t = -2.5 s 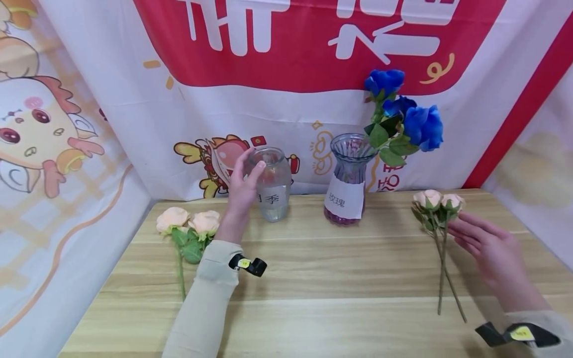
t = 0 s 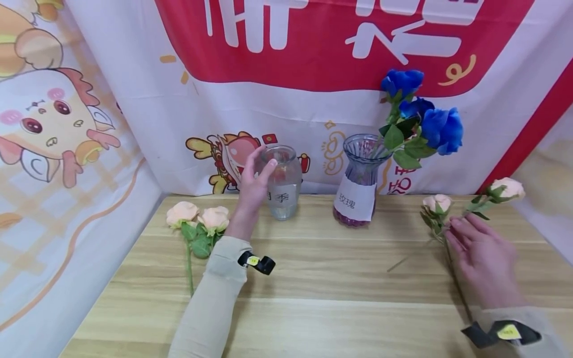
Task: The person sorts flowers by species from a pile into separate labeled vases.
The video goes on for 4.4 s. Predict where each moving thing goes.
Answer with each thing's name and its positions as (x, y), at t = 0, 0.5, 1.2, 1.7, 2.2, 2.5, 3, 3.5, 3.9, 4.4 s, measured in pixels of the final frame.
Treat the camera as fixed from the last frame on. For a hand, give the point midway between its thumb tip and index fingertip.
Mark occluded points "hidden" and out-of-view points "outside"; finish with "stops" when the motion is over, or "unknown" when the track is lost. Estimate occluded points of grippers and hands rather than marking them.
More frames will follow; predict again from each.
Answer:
peach rose with dark stem: (468, 211) (468, 201) (455, 181) (444, 167) (428, 161) (418, 158) (400, 149) (377, 144) (361, 135) (338, 125)
right hand: (453, 212) (446, 204) (429, 185) (413, 170) (396, 161) (388, 156) (371, 147) (352, 144) (336, 137) (315, 133)

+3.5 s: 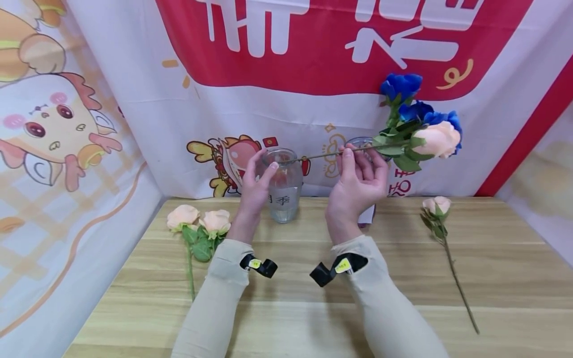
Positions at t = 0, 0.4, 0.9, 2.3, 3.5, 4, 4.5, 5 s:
peach rose with dark stem: (378, 146) (361, 138) (338, 128) (296, 137) stops
right hand: (353, 146) (336, 140) (316, 136) (313, 171) (416, 213) (452, 230) (443, 240) (439, 241)

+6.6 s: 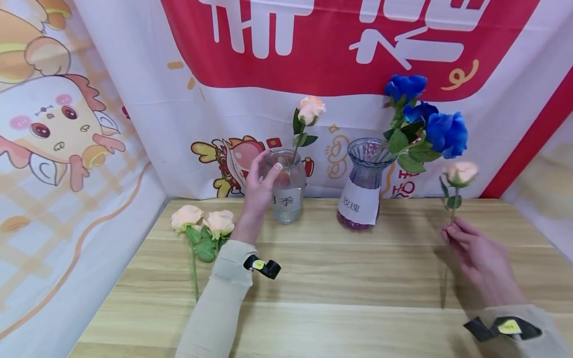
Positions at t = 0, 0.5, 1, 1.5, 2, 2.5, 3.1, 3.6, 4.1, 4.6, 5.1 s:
peach rose with dark stem: (452, 218) (493, 204) (504, 188) (505, 176) (496, 177) (461, 173) (415, 166) (376, 152) (346, 140) (315, 133) (296, 150)
right hand: (445, 219) (467, 209) (471, 191) (465, 178) (455, 170) (422, 163) (382, 157) (350, 150) (314, 147) (299, 161) (295, 187)

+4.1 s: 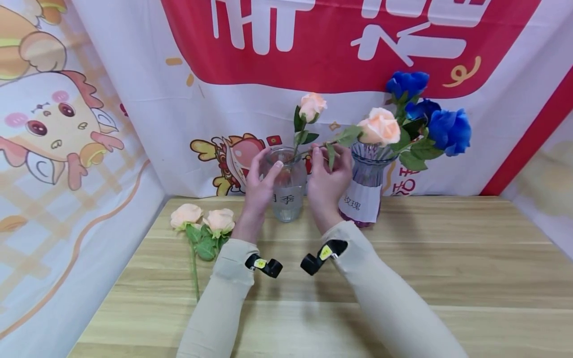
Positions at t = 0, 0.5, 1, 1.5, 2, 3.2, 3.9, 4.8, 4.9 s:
peach rose with dark stem: (347, 137) (316, 131) (298, 147) stops
peach rose with light green stem: (193, 257) (193, 257) (193, 257) (193, 257) (193, 257) (199, 258) (199, 237) (187, 194) (187, 188)
left hand: (270, 154) (271, 155) (271, 155) (262, 154) (201, 193) (198, 259) (193, 237) (202, 191) (201, 186)
right hand: (316, 144) (300, 159) (296, 185) (297, 189) stops

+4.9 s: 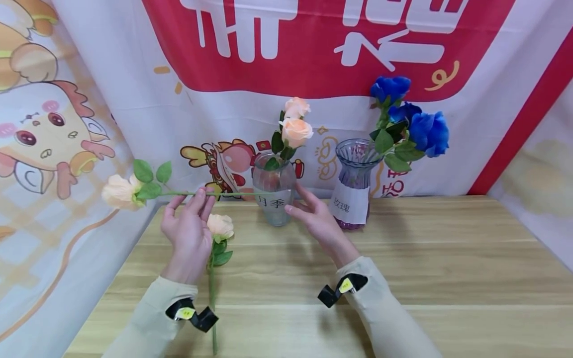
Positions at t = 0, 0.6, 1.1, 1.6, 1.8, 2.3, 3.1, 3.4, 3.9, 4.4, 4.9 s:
peach rose with light green stem: (171, 194) (169, 178) (170, 160) (183, 135) (200, 132) (232, 126) (243, 141) stops
left hand: (190, 192) (190, 172) (199, 157) (217, 145) (228, 143) (251, 147) (231, 178) (210, 207) (188, 247) (201, 260) (209, 264)

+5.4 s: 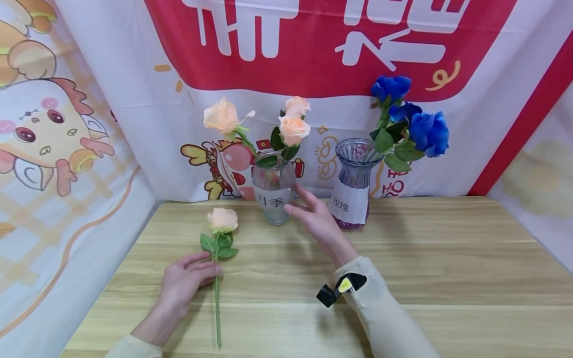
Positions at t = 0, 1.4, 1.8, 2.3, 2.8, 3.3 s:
peach rose with light green stem: (217, 261) (196, 181) (196, 168) (198, 162) (199, 152) hidden
left hand: (212, 260) (202, 182) (203, 167) (205, 159) (210, 151) unknown

